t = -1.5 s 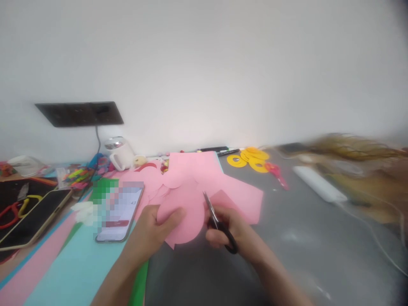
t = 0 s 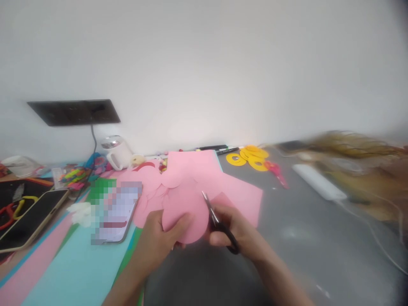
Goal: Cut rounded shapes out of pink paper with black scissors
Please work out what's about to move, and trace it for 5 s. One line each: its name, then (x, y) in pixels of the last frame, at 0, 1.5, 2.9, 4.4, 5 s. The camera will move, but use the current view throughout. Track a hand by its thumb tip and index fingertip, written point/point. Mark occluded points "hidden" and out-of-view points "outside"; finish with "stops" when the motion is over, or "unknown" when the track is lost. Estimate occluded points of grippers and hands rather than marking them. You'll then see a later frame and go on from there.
black scissors: (218, 224) (219, 227) (229, 192) (214, 191) (205, 197)
pink paper circle: (186, 213) (186, 223) (197, 192) (185, 182) (184, 185)
left hand: (193, 216)/(184, 237) (193, 225)/(178, 234) (205, 194)/(205, 218) (189, 186)/(191, 202) (189, 188)/(189, 203)
right hand: (212, 242)/(210, 230) (210, 247)/(211, 235) (210, 196)/(216, 188) (198, 192)/(204, 188) (193, 203)/(201, 202)

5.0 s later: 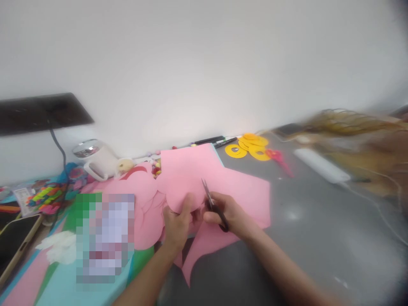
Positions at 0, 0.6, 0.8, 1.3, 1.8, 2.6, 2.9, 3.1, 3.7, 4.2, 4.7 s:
black scissors: (214, 207) (214, 206) (214, 207) (217, 201) (225, 194) (218, 206) (218, 206) (217, 206) (223, 196) (217, 204) (216, 210)
pink paper circle: (186, 193) (188, 194) (188, 195) (189, 194) (194, 196) (190, 196) (190, 196) (190, 196) (193, 197) (185, 194) (185, 195)
left hand: (192, 196)/(193, 213) (195, 198)/(194, 218) (195, 197)/(195, 219) (196, 197)/(196, 217) (201, 199)/(202, 218) (196, 197)/(196, 219) (197, 198)/(196, 220) (197, 199)/(196, 221) (200, 199)/(197, 219) (192, 194)/(194, 219) (192, 193)/(195, 218)
right hand: (202, 219)/(209, 212) (200, 220)/(210, 212) (200, 219)/(210, 212) (201, 209)/(208, 206) (208, 199)/(213, 190) (206, 221)/(217, 213) (204, 219)/(216, 213) (203, 219)/(214, 214) (206, 203)/(213, 197) (202, 215)/(207, 202) (201, 225)/(211, 214)

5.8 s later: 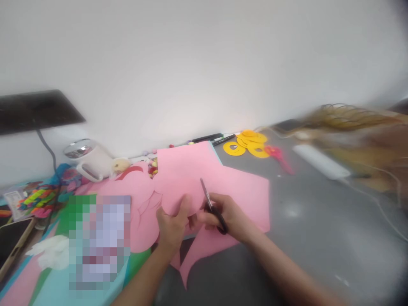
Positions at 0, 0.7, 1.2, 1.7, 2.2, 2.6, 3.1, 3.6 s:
black scissors: (212, 208) (213, 206) (211, 210) (211, 210) (212, 210) (213, 207) (221, 197) (236, 186)
pink paper sheet with cut-outs: (237, 199) (237, 199) (237, 199) (237, 199) (237, 199) (237, 199) (237, 199) (226, 213)
left hand: (189, 195)/(191, 219) (187, 195)/(191, 221) (188, 198)/(188, 220) (188, 198)/(188, 218) (188, 197)/(189, 219) (189, 196)/(190, 220) (189, 191)/(192, 211) (228, 245)/(211, 189)
right hand: (195, 217)/(206, 213) (196, 217)/(205, 207) (195, 223)/(204, 212) (194, 222)/(209, 214) (194, 220)/(203, 215) (196, 215)/(204, 213) (203, 199)/(209, 197) (219, 184)/(222, 185)

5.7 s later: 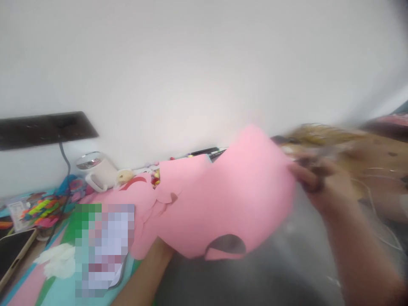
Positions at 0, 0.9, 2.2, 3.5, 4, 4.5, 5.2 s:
black scissors: (317, 168) (266, 221) (228, 244) (211, 216) (199, 203) stops
pink paper sheet with cut-outs: (229, 197) (203, 197) (212, 194) (184, 172) (179, 171) stops
left hand: (187, 200)/(196, 198) (192, 197)/(193, 193) (199, 202)/(198, 200) (169, 181)/(173, 191) (179, 184)/(175, 184) (180, 187)/(178, 191) (181, 187)/(177, 187)
right hand: (288, 165)/(293, 158) (245, 223)/(248, 212) (228, 267)/(215, 254) (202, 231)/(200, 215) (191, 216)/(189, 208) (195, 212)/(187, 205) (194, 214)/(187, 206)

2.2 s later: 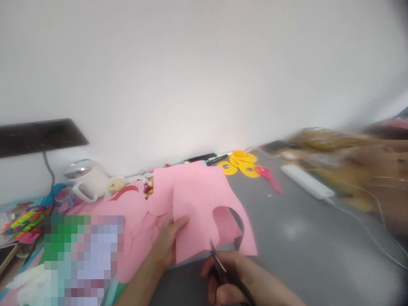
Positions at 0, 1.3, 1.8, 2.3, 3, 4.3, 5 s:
black scissors: (222, 272) (205, 234) (192, 220) (194, 219) stops
pink paper sheet with cut-outs: (204, 212) (174, 188) (169, 187) (170, 185) (169, 186) (167, 188) (168, 189)
left hand: (192, 218)/(192, 215) (161, 193)/(165, 204) (171, 197)/(168, 195) (173, 200)/(171, 204) (173, 200)/(170, 199) (180, 207)/(177, 209) (184, 208)/(179, 213)
right hand: outside/(207, 282) (193, 255)/(193, 232) (181, 237)/(181, 225) (186, 231)/(179, 221) (185, 234)/(179, 222) (185, 235)/(189, 222) (184, 234)/(191, 220)

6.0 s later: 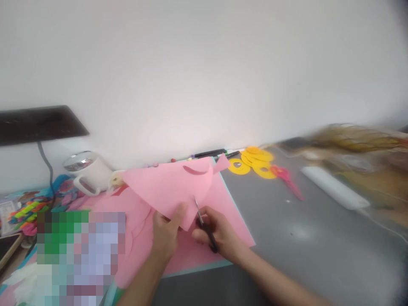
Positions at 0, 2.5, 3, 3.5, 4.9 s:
right hand: (189, 239)/(199, 226) (195, 232)/(202, 222) (194, 230)/(201, 223) (192, 229)/(202, 225) (193, 229)/(207, 224)

